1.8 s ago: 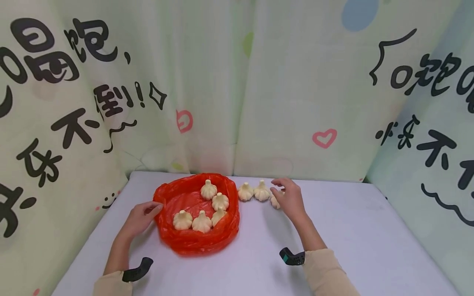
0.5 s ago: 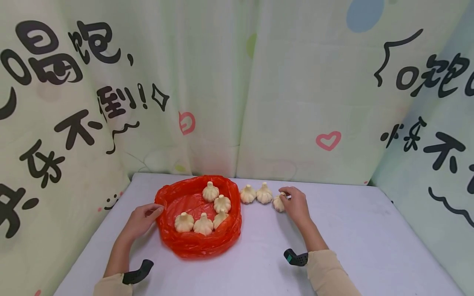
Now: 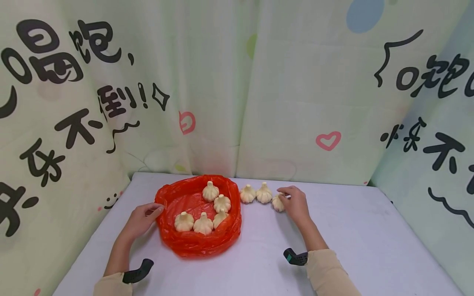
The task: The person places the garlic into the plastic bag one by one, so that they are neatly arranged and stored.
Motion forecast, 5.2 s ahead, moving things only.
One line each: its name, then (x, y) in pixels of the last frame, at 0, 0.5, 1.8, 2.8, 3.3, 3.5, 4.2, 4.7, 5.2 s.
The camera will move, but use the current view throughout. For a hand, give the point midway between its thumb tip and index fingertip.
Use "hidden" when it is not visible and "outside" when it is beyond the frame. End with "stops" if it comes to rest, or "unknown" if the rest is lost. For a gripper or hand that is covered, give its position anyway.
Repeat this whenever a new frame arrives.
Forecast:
white garlic bulb: (279, 203) (278, 201) (264, 199) (251, 200) (248, 201) (242, 198) (223, 197) (210, 201) (206, 204)
right hand: (284, 192) (284, 190) (273, 188) (263, 193) (258, 192) (254, 190) (234, 187) (220, 191) (215, 195)

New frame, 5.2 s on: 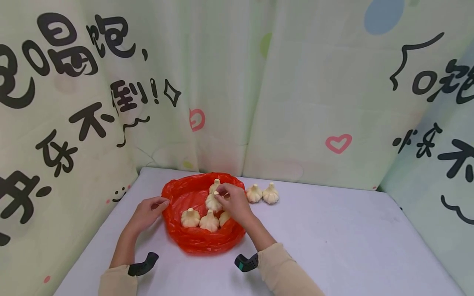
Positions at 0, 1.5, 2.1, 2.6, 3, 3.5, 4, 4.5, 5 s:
right hand: (222, 193) (225, 194) (232, 193) (243, 193) (252, 191) (263, 191) (270, 191) (276, 188) (279, 186)

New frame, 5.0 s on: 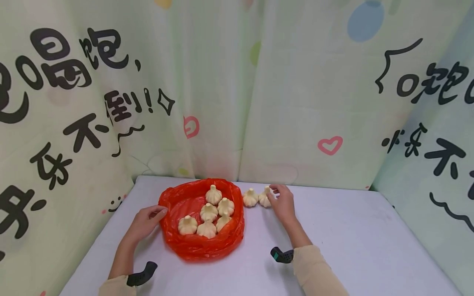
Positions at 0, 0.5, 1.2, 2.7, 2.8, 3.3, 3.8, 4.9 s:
white garlic bulb: (266, 198) (266, 197) (266, 199) (251, 189) (246, 190) (231, 190) (215, 188) (199, 191)
right hand: (274, 189) (273, 186) (271, 188) (258, 180) (254, 181) (239, 181) (224, 181) (207, 184)

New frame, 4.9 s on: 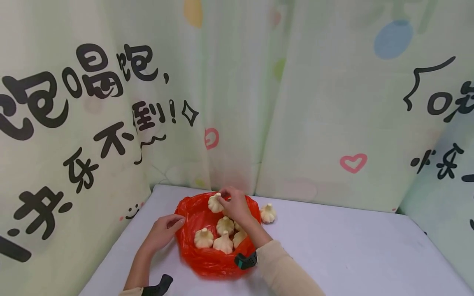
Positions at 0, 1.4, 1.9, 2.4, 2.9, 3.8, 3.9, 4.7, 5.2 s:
white garlic bulb: (216, 203) (213, 212) stops
white garlic bulb: (268, 214) (268, 214) (268, 214) (268, 214) (268, 214) (268, 214) (268, 215) (260, 203) (243, 204)
right hand: (224, 196) (220, 201) (234, 197) (262, 197) (275, 200) (274, 205) (274, 204) (267, 193) (250, 194)

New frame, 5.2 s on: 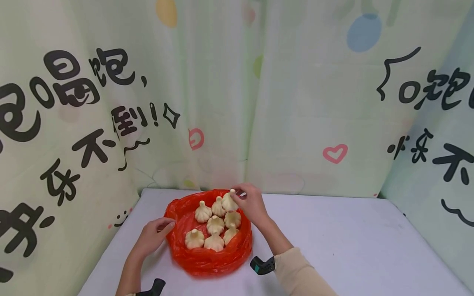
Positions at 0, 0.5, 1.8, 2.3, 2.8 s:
white garlic bulb: (230, 201) (214, 205) (192, 214) (189, 218) (187, 221)
right hand: (237, 191) (220, 195) (200, 203) (196, 208) (195, 210)

